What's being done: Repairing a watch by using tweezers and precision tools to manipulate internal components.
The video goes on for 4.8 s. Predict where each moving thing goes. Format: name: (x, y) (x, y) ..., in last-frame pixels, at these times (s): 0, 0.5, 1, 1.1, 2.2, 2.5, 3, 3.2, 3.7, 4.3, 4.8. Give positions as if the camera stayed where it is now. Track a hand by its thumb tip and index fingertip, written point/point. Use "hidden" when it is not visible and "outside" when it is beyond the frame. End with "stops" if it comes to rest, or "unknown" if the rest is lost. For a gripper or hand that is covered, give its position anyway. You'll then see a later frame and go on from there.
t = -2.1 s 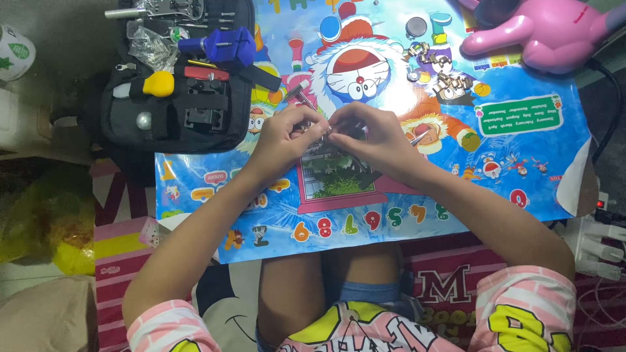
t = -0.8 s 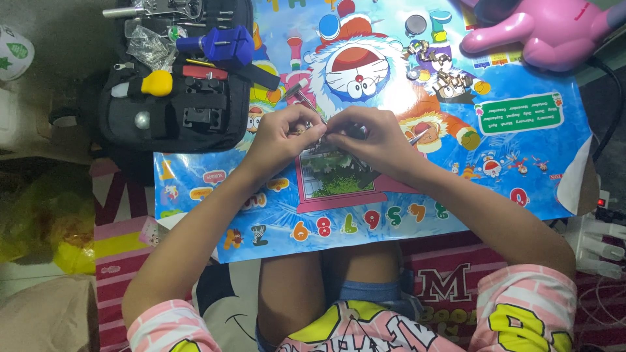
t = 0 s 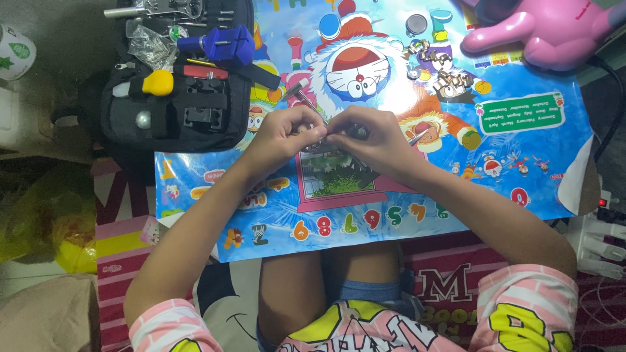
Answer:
left hand: (320, 131)/(324, 130) (319, 138)/(313, 118) (319, 131)/(309, 115) (319, 131)/(310, 118) (323, 137)/(331, 125) stops
right hand: (329, 140)/(325, 132) (327, 144)/(322, 141) (329, 142)/(325, 138) (329, 141)/(326, 137) (336, 131)/(332, 127) (338, 128)/(333, 126) (335, 131)/(333, 129) (336, 131)/(333, 130) (338, 124)/(336, 124) stops

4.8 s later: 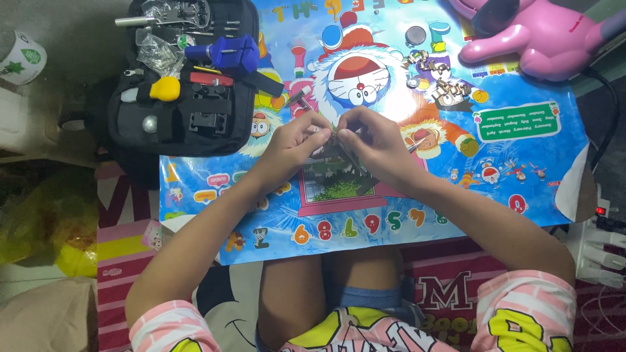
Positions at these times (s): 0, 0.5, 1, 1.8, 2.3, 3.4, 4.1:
gold watch case: (320, 143) (323, 146) (326, 151) (332, 158) (333, 159) hidden hidden
left hand: (327, 135)/(333, 134) (328, 144)/(326, 145) (329, 138)/(327, 144) (327, 140)/(329, 145) (330, 142)/(332, 141) (330, 144)/(331, 144) (330, 148)/(326, 150)
right hand: (339, 132)/(337, 133) (334, 146)/(331, 142) (337, 142)/(332, 140) (340, 139)/(335, 137) stops

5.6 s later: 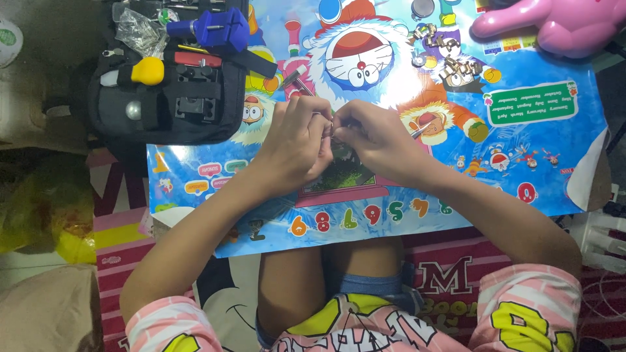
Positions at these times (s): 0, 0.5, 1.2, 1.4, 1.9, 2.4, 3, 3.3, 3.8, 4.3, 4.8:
left hand: (324, 139)/(321, 140) (325, 132)/(322, 133) (332, 138)/(324, 142) (326, 143)/(319, 139) (324, 138)/(317, 137) (322, 125)/(318, 129) (322, 126)/(315, 132) (310, 115)/(305, 121) (311, 114)/(304, 123) (282, 101)/(283, 100) (290, 102)/(292, 101)
right hand: (343, 131)/(335, 131) (346, 125)/(339, 127) (341, 129)/(335, 130) (333, 134)/(333, 126) (334, 142)/(330, 132) (340, 135)/(331, 126) (335, 135)/(331, 122) (345, 127)/(340, 118) (362, 111)/(358, 99) (380, 84)/(366, 76) (360, 96)/(353, 85)

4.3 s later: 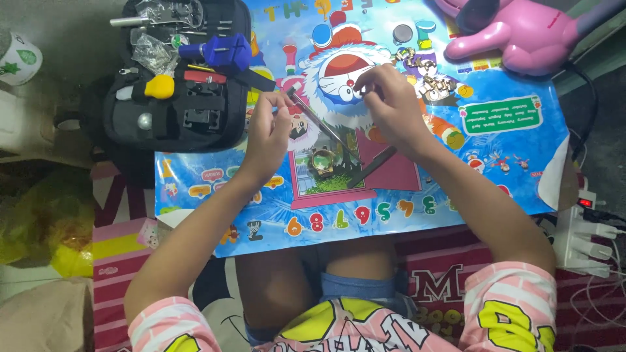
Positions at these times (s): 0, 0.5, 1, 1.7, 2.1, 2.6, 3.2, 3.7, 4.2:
left hand: (285, 112)/(286, 111) (292, 112)/(294, 112) (296, 113)/(295, 112) (412, 17)/(410, 16) (457, 30)/(460, 31) (440, 21)/(446, 28) (413, 22)/(418, 38) (435, 23)/(423, 43) (410, 24)/(398, 34)
right hand: (370, 97)/(358, 91) (353, 108)/(346, 99) (353, 106)/(350, 97) (356, 117)/(359, 102) (366, 112)/(370, 96) (399, 135)/(403, 120) (351, 104)/(355, 84) (363, 105)/(364, 105) (359, 115)/(361, 109)

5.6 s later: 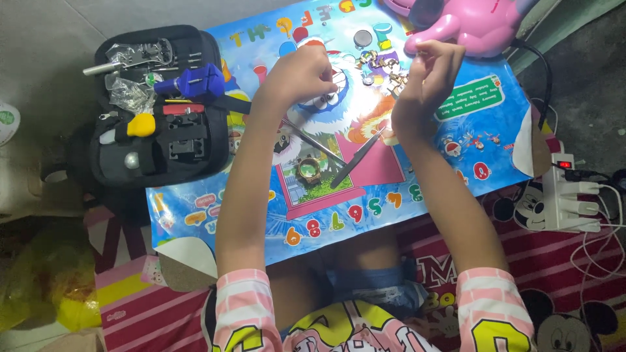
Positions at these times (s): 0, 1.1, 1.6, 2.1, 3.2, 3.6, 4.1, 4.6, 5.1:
metal tweezers: (356, 158) (356, 158) (356, 158) (371, 152) (381, 108) (378, 118) (389, 93) (403, 42) (418, 89)
left hand: (333, 88)/(322, 85) (335, 88)/(337, 59) (340, 86)/(347, 69) (370, 141)/(375, 128) (348, 121)/(353, 112) (344, 101)/(358, 95) (363, 76)/(361, 66) (319, 25)/(308, 14) (280, 55)/(276, 54)
right hand: (418, 61)/(416, 47) (415, 65)/(415, 50) (412, 58)/(406, 45) (399, 60)/(401, 53) (378, 69)/(376, 68) (361, 113)/(346, 90) (355, 101)/(344, 95) (383, 65)/(404, 23) (401, 75)/(385, 56)

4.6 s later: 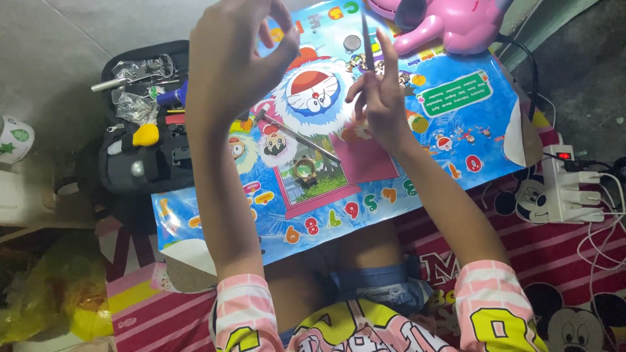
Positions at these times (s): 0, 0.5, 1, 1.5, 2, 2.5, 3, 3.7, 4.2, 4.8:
metal tweezers: (368, 47) (386, 82) (372, 91) (356, 91) (337, 104) (288, 189) (294, 105) (289, 89) (318, 87) (316, 88)
small metal hammer: (302, 138) (302, 138) (302, 138) (302, 138) (302, 138) (302, 138) (299, 73) (323, 78) stops
clear plastic bag of small parts: (135, 107) (135, 107) (135, 107) (135, 107) (135, 107) (135, 107) (125, 120) (152, 91) (275, 116) (271, 139)
left hand: (297, 38)/(287, 29) (272, 70)/(268, 69) (256, 92)/(260, 88) (311, 89)/(286, 78) (130, 101)/(120, 101) (113, 114)/(97, 112) (131, 118)/(94, 111) (127, 97)/(123, 84) (266, 114)/(254, 104) (272, 132)/(260, 117)
right hand: (366, 72)/(382, 33) (379, 79)/(365, 64) (361, 83)/(355, 93) (343, 82)/(345, 87) (329, 98)/(319, 73) (282, 202)/(280, 192) (296, 115)/(300, 108) (288, 151)/(303, 131) (302, 111)/(314, 89) (301, 121)/(321, 98)

